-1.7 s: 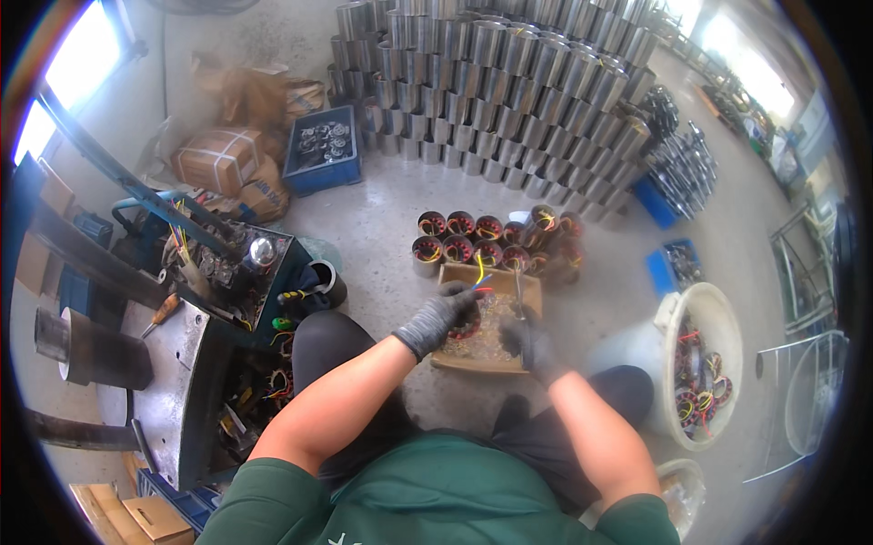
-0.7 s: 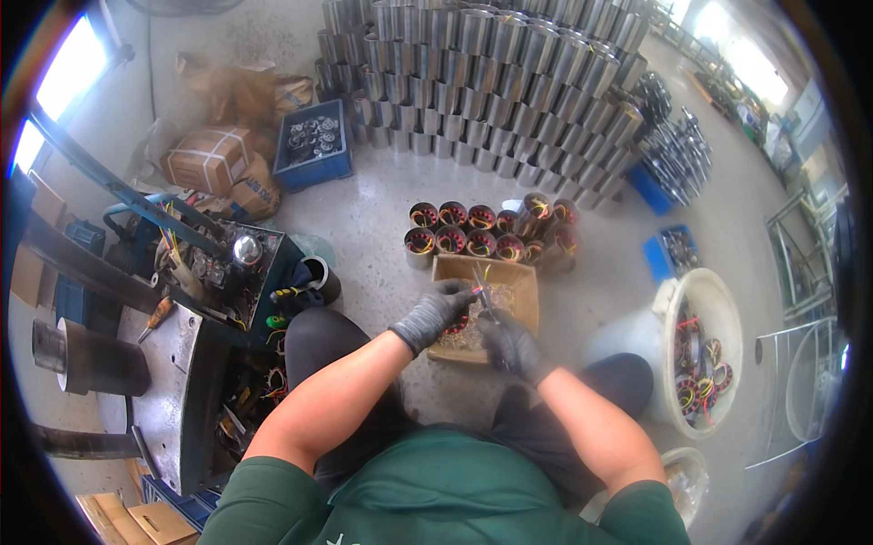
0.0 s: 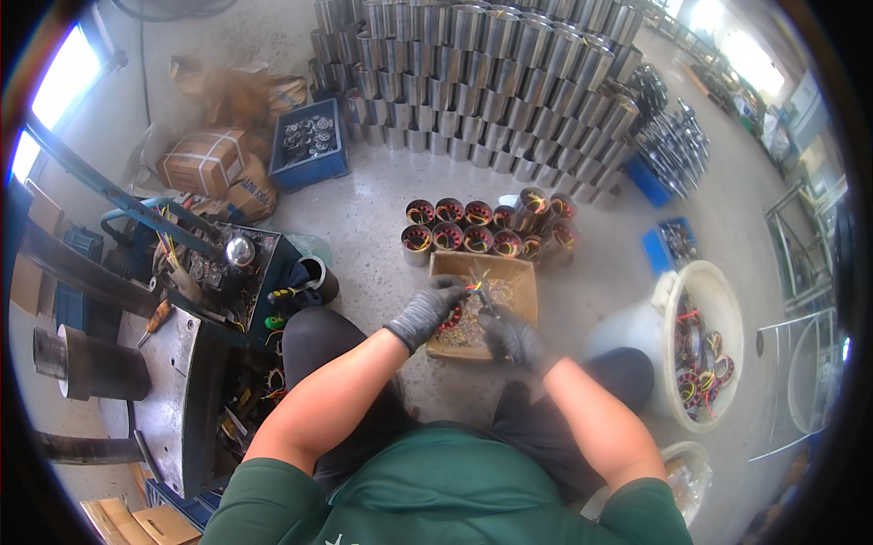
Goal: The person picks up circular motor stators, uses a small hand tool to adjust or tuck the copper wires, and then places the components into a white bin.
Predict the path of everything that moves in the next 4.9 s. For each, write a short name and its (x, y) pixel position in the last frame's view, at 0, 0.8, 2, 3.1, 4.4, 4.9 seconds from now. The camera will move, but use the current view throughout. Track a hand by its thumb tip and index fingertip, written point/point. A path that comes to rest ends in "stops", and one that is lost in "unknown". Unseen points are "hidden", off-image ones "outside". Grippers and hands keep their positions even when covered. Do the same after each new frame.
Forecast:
metal scissors: (487, 301) (492, 314) (488, 306) (676, 274) hidden (564, 254)
round stator with colored wires: (449, 315) (448, 307) (459, 314) (408, 258) (252, 407) hidden
round stator with colored wires: hidden hidden hidden hidden (729, 274) (529, 282)
left hand: (469, 287)/(466, 290) (458, 283)/(459, 287) (471, 295)/(473, 295) (384, 239)/(385, 226) (254, 398)/(256, 396) (313, 308)/(314, 296)
right hand: (485, 313)/(482, 317) (492, 326)/(496, 337) (484, 318)/(481, 327) (670, 280)/(674, 276) (746, 268)/(742, 263) (550, 279)/(559, 261)

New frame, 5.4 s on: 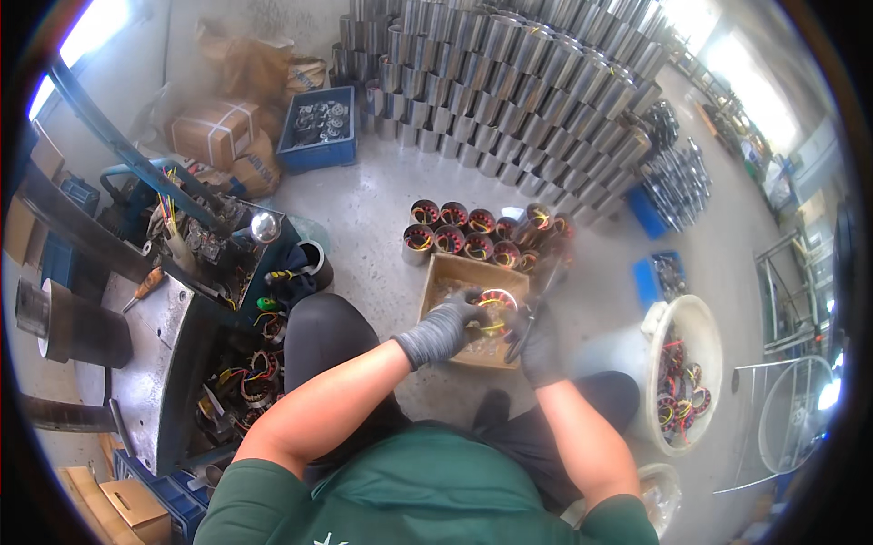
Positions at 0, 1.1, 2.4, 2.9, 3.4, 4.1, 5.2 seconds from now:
metal scissors: (536, 307) (526, 305) (526, 300) (489, 318) (496, 315) (493, 320) (479, 315)
round stator with colored wires: (496, 311) (490, 307) (464, 324) (440, 318) hidden hidden hidden
left hand: (479, 335)/(488, 322) (481, 299)/(486, 278) (478, 306)/(474, 309) (461, 292)/(456, 294) stops
right hand: (507, 316)/(524, 299) (500, 308)/(510, 301) (511, 302)/(517, 288) (486, 331)/(483, 327) (490, 331)/(487, 327) (482, 328)/(481, 326) (475, 331)/(472, 325)

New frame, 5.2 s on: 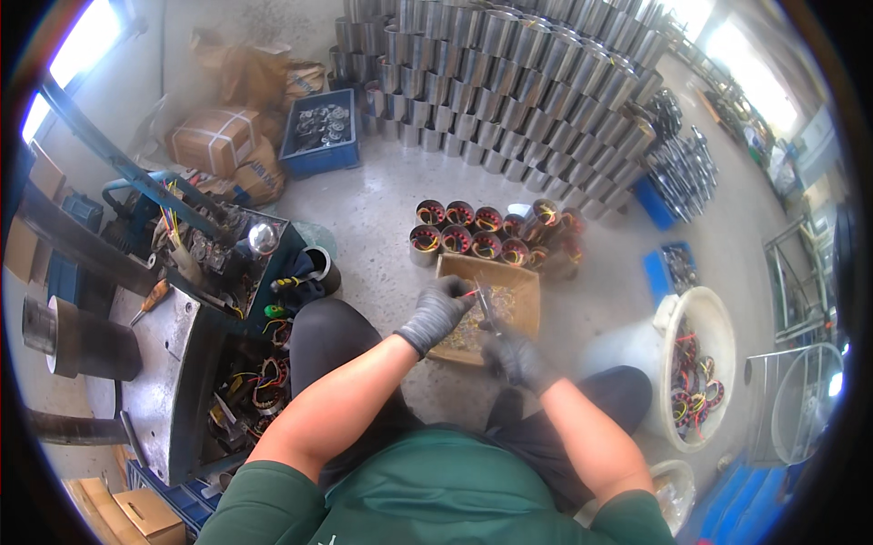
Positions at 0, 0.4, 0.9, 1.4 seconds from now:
metal scissors: (488, 315) (491, 325) (632, 272) hidden
round stator with colored wires: hidden (469, 319) (455, 297) (301, 265)
left hand: (472, 296)/(468, 296) (480, 311)/(476, 307) (443, 261)/(443, 262) (278, 241)/(279, 231)
right hand: (485, 331)/(482, 325) (481, 337)/(482, 336) (634, 278)/(623, 279) (700, 400)/(707, 394)

